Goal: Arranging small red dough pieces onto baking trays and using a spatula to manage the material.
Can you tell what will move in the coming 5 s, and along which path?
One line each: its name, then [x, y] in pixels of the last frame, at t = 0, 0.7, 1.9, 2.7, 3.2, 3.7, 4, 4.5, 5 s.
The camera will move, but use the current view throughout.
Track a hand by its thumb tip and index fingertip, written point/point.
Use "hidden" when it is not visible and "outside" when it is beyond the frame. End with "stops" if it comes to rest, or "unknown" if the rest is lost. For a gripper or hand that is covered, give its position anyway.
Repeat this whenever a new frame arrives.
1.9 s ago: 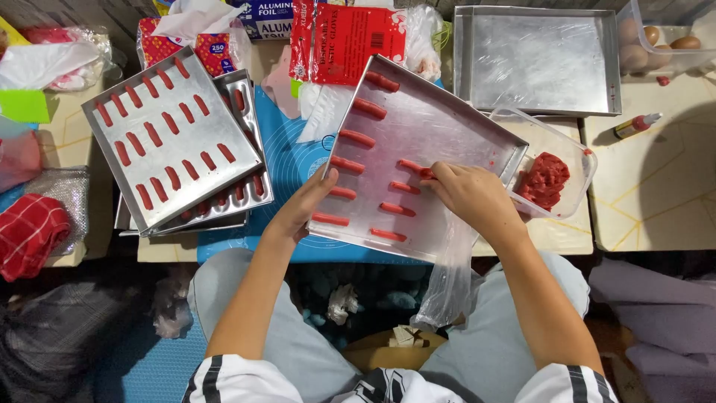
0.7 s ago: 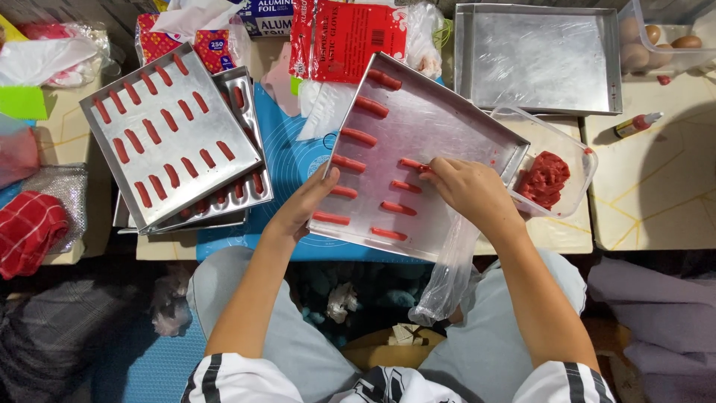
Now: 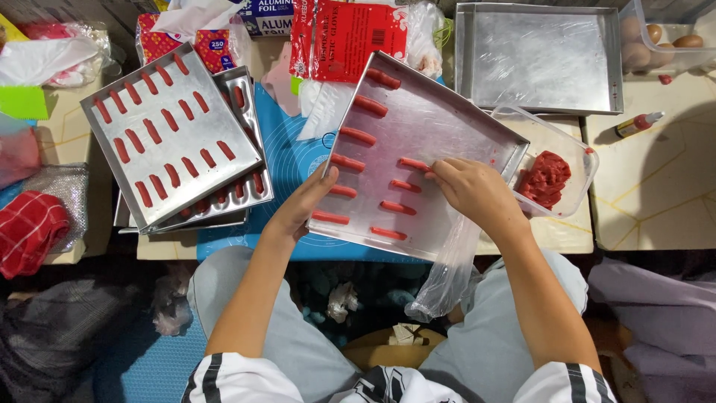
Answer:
metal baking tray with two rows of red dough strips: [416, 160] [416, 159] [356, 112] [337, 90] [343, 92] [343, 105] stops
clear plastic piping bag with red dough: [455, 246] [458, 244] [477, 239] [393, 253] [392, 250] [392, 250] [402, 263] [396, 270] [396, 269]
pink plastic dough scraper: hidden hidden [436, 214] [436, 214] [432, 212] [412, 203] [404, 215] [397, 216] [395, 215]
left hand: [329, 169]/[333, 160] [321, 170]/[331, 161] [265, 135]/[292, 131] [269, 114]/[280, 118] [308, 129]/[288, 131] [366, 203]/[371, 186] [394, 262]/[414, 243] [399, 252]/[401, 248] [401, 252]/[395, 269]
right hand: [433, 174]/[445, 180] [436, 176]/[448, 180] [470, 156]/[469, 142] [400, 194]/[392, 172] [434, 223]/[435, 182] [413, 197]/[412, 194] [412, 215]/[393, 209] [399, 217]/[395, 215] [396, 218]/[391, 215]

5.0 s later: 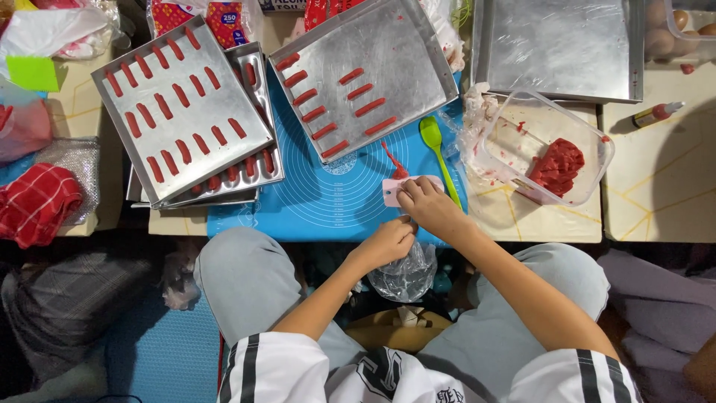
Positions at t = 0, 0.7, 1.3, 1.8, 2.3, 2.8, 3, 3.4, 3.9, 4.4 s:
metal baking tray with two rows of red dough strips: [362, 76] [362, 76] [362, 76] [362, 76] [362, 76] [368, 76] [349, 69] [332, 61] [404, 172] [407, 174]
clear plastic piping bag with red dough: [406, 246] [408, 256] [410, 264] [398, 259] [398, 259] [395, 258] [411, 252] [408, 232] [469, 249] [458, 245]
pink plastic dough scraper: [409, 190] [407, 190] [407, 190] [448, 173] [433, 208] [433, 208] [433, 208] [433, 208] hidden hidden
left hand: [412, 229]/[405, 246] [411, 242]/[407, 257] [414, 260]/[409, 273] [343, 184]/[350, 171] [311, 147]/[303, 142] [313, 109]/[321, 111] [292, 90]/[306, 91] [219, 72]/[251, 80] [314, 155]/[331, 150] [324, 157]/[341, 158]
right hand: [407, 197]/[402, 193] [409, 197]/[400, 194] [419, 203]/[399, 191] [455, 184]/[438, 165] [403, 173]/[416, 167] [389, 171]/[390, 159] [393, 186]/[390, 184] [444, 167]/[438, 157] [437, 158]/[451, 157] [428, 166]/[448, 163]

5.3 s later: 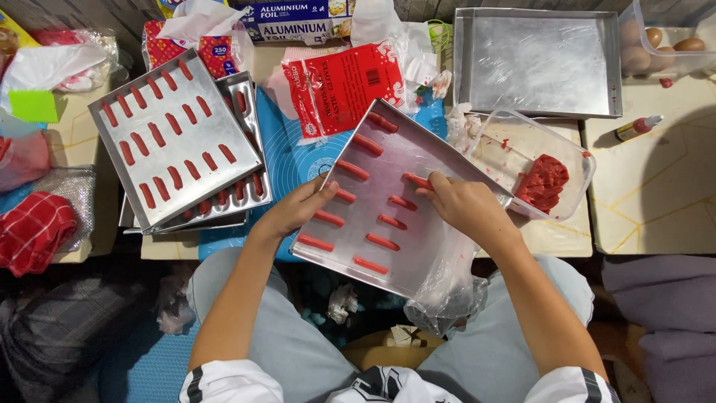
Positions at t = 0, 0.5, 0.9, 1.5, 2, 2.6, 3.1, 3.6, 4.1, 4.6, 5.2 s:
metal baking tray with two rows of red dough strips: [401, 201] [399, 200] [396, 198] [395, 197] [394, 197] [387, 197] stops
clear plastic piping bag with red dough: [450, 272] [450, 270] [450, 269] [452, 267] [458, 267] [456, 257] [483, 256] [481, 249] stops
left hand: [323, 183]/[340, 182] [318, 183]/[337, 180] [318, 181]/[336, 180] [315, 181]/[332, 177] [314, 178]/[330, 174] [314, 178]/[328, 172] [314, 178]/[329, 172] [315, 177]/[330, 174] [314, 178]/[330, 173] [316, 181]/[333, 173] [318, 184]/[336, 177]
right hand: [423, 191]/[439, 187] [426, 192]/[438, 189] [429, 192]/[439, 190] [434, 194]/[441, 193] [440, 197]/[450, 201] [469, 184]/[452, 179] [465, 169]/[468, 196] [467, 178]/[463, 179] [471, 179]/[468, 182] [453, 170]/[457, 184] [453, 168]/[442, 169]

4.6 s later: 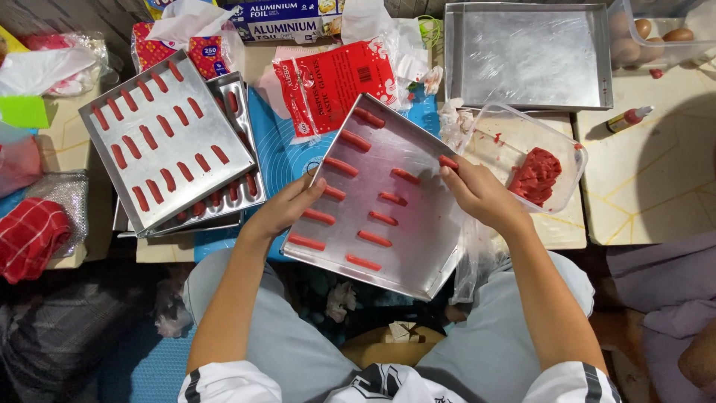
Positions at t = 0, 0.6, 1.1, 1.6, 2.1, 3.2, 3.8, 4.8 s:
left hand: [311, 181]/[328, 173] [313, 184]/[331, 176] [322, 189]/[340, 180] [327, 191]/[342, 180] [330, 189]/[347, 177] [323, 185]/[341, 174] [318, 183]/[331, 172] [317, 181]/[328, 171]
right hand: [447, 166]/[451, 180] [446, 164]/[436, 166] [429, 164]/[444, 168] [425, 167]/[443, 169] [424, 171]/[441, 170] [431, 171]/[440, 169] [434, 172]/[442, 171] [434, 174]/[444, 176]

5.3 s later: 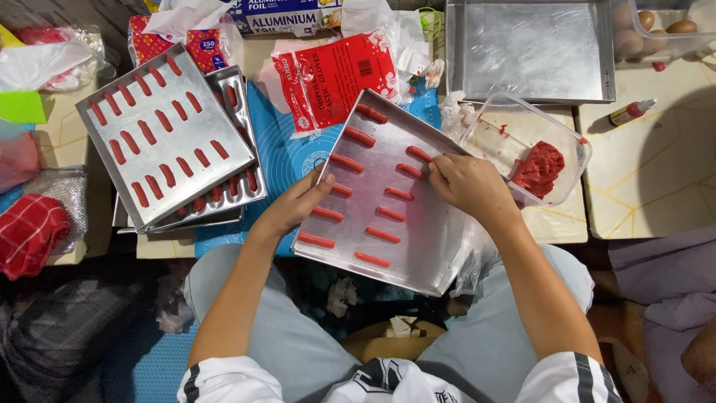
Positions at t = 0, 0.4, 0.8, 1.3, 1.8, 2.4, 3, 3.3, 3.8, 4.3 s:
metal baking tray with two rows of red dough strips: [390, 194] [389, 192] [384, 190] [365, 112] [317, 74] [304, 74] [326, 86] [328, 90] [345, 114] [369, 181]
clear plastic piping bag with red dough: [474, 246] [474, 247] [478, 246] [525, 204] [538, 102] [557, 97] [569, 82] stops
green silicone spatula: hidden hidden hidden hidden [421, 158] [421, 158] [419, 156] [422, 154] [498, 109] [491, 130]
left hand: [317, 179]/[329, 168] [316, 177]/[329, 168] [308, 172]/[318, 163] [257, 140]/[280, 130] [264, 139]/[272, 118] [279, 144]/[284, 134] [290, 142]/[295, 139] [284, 138]/[294, 141] [249, 132]/[277, 138] [301, 144]/[307, 149]
right hand: [431, 164]/[445, 174] [431, 163]/[446, 177] [444, 171]/[459, 181] [586, 116]/[565, 127] [658, 114]/[667, 110] [487, 163]/[488, 141] [428, 184]/[430, 171] [422, 176]/[426, 151] [500, 153]/[493, 131] [513, 165]/[485, 146]

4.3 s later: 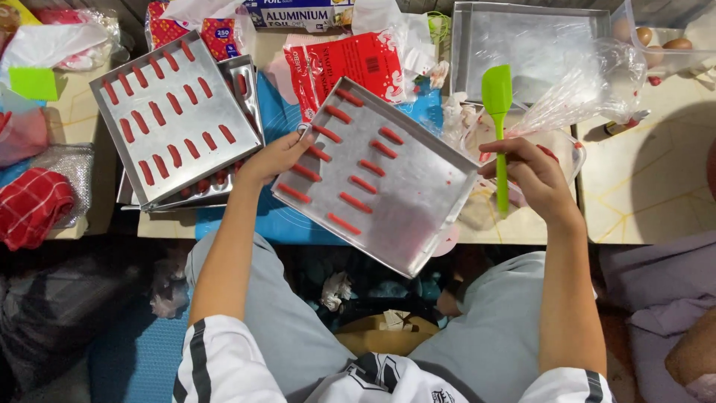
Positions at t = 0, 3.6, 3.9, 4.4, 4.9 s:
green silicone spatula: [499, 132] [436, 125] [444, 114] [426, 123] [433, 126]
right hand: [517, 169]/[491, 149] [441, 125]/[441, 143] [447, 119]/[444, 124] [426, 125]/[431, 130] [434, 129]/[438, 132]

